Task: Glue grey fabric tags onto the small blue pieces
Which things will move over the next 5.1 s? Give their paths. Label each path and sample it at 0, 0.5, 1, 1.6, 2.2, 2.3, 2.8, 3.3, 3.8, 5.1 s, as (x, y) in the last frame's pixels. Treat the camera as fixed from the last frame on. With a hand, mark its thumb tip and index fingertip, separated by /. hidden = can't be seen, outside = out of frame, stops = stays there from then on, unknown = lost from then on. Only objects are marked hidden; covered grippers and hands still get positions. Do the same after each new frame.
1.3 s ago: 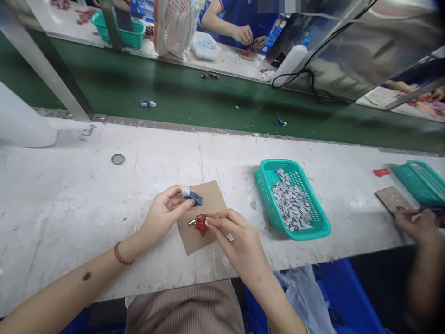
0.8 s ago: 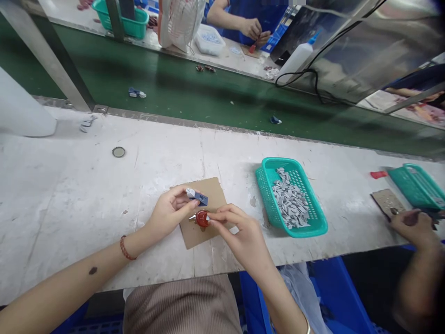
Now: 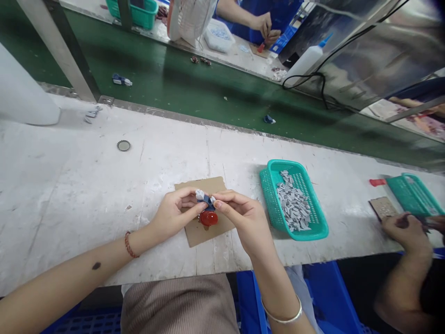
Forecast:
small blue piece with white tip: (207, 199) (205, 201) (206, 203) (184, 195) (165, 168) (167, 157) (186, 99) (172, 95) stops
small blue piece with white tip: (270, 119) (270, 119) (270, 119) (270, 119) (270, 119) (270, 119) (270, 119) (312, 91) (210, 160) (201, 194)
small grey fabric tag: hidden hidden hidden hidden hidden hidden hidden (281, 207) (223, 216) (224, 210)
left hand: (207, 204)/(208, 200) (208, 205)/(209, 201) (210, 207)/(211, 205) (212, 203)/(210, 190) (199, 168)/(187, 167) (202, 160)/(190, 157) (201, 103)/(198, 95) (225, 105)/(227, 104) (196, 160)/(194, 155) (203, 198)/(200, 195)
right hand: (214, 201)/(212, 198) (212, 208)/(212, 204) (212, 198)/(215, 208) (230, 196)/(216, 203) (294, 183)/(282, 184) (294, 184)/(283, 186) (304, 186)/(297, 189) (286, 211)/(280, 205) (229, 219)/(220, 220) (225, 210)/(222, 208)

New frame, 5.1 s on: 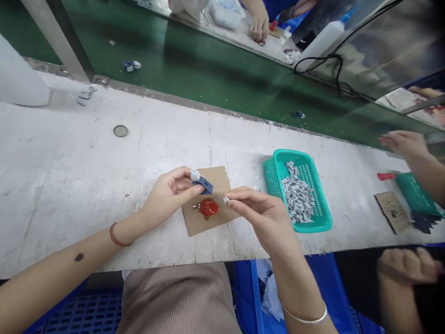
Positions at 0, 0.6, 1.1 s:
small blue piece with white tip: (202, 183) (206, 191) (205, 193)
small grey fabric tag: (226, 199) (215, 192) (212, 197)
left hand: (204, 186)/(201, 184) (209, 198)/(205, 192) (208, 201)/(209, 194)
right hand: (227, 200)/(224, 198) (216, 192)/(213, 190) (212, 199)/(212, 200)

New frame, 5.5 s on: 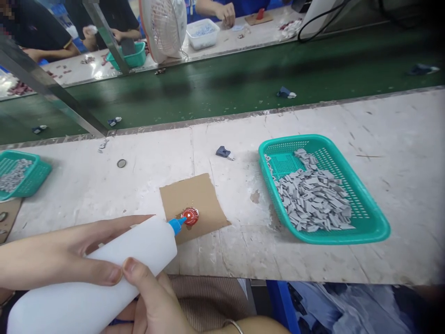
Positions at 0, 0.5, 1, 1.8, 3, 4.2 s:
small blue piece with white tip: (286, 93) (286, 93) (286, 93) (286, 93) (286, 93) (189, 113)
white glue bottle with blue nozzle: (97, 276) (101, 272) (103, 270) (111, 264) (31, 143) (47, 146)
right hand: (131, 258)/(122, 248) (133, 252)/(125, 243) (133, 250)/(126, 241) (118, 283)/(124, 250) (293, 170)/(289, 178) (297, 192)/(293, 190)

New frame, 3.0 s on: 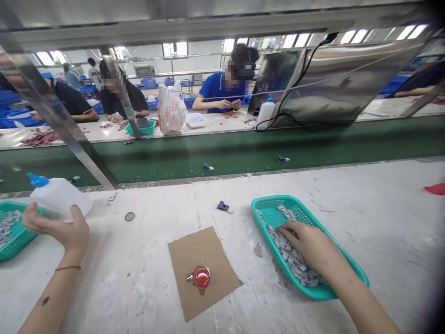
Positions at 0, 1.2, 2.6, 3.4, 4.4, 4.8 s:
small blue piece with white tip: (208, 167) (203, 180) (179, 228) (174, 250) (172, 248) (171, 248)
white glue bottle with blue nozzle: (61, 198) (73, 198) stops
small grey fabric tag: hidden (286, 246) (253, 251) (210, 268) (204, 265) (197, 270)
left hand: (87, 203)/(42, 199) (205, 184)/(207, 175) (182, 232)/(182, 228) (179, 254)/(182, 247) (177, 250)/(182, 245) (178, 250)/(181, 244)
right hand: (281, 226)/(279, 232) (289, 246)/(286, 244) (254, 250)/(253, 247) (226, 272)/(211, 271) (207, 267)/(203, 262) (200, 272)/(195, 269)

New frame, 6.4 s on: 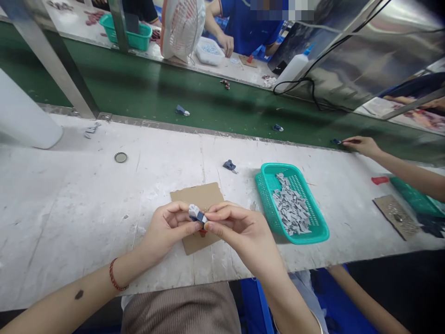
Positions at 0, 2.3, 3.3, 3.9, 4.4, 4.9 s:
small blue piece with white tip: (197, 215) (164, 76) hidden hidden hidden hidden
small blue piece with white tip: (182, 111) (216, 117) (216, 154) stops
small blue piece with white tip: (277, 128) (277, 128) (260, 114) (243, 170) (213, 217) (183, 220)
left hand: (203, 223)/(199, 218) (214, 115)/(224, 104) (244, 119)/(243, 120) (219, 177)/(219, 172) (206, 220)/(205, 203) (176, 212)/(184, 199)

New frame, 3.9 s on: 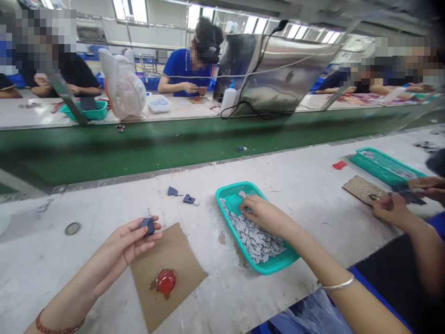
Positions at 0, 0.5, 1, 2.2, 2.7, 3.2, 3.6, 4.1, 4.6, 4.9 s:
small blue piece with white tip: (147, 225) (66, 317) (56, 321) (106, 309) (101, 320) (106, 317) (112, 280) (104, 169) (113, 162) (113, 162)
small blue piece with white tip: (241, 148) (241, 148) (241, 148) (241, 148) (241, 148) (241, 148) (241, 148) (241, 148) (241, 148) (162, 160)
small grey fabric tag: hidden (198, 254) (197, 256) (149, 282) (129, 308) (134, 304) hidden hidden hidden hidden
left hand: (153, 227)/(158, 219) (116, 294)/(125, 269) (99, 287)/(116, 265) (131, 298)/(137, 286) (132, 307)/(136, 291) (137, 309)/(141, 273) (135, 269)/(135, 251) (114, 171)/(108, 170) (148, 158)/(147, 152) (167, 162)/(167, 159)
right hand: (245, 209)/(243, 212) (204, 256)/(202, 260) (202, 260)/(199, 255) (147, 283)/(151, 276) (134, 308)/(126, 310) (135, 304)/(137, 302) (209, 233)/(203, 230) (230, 212)/(225, 211) (239, 208)/(239, 212) (236, 218)/(234, 222)

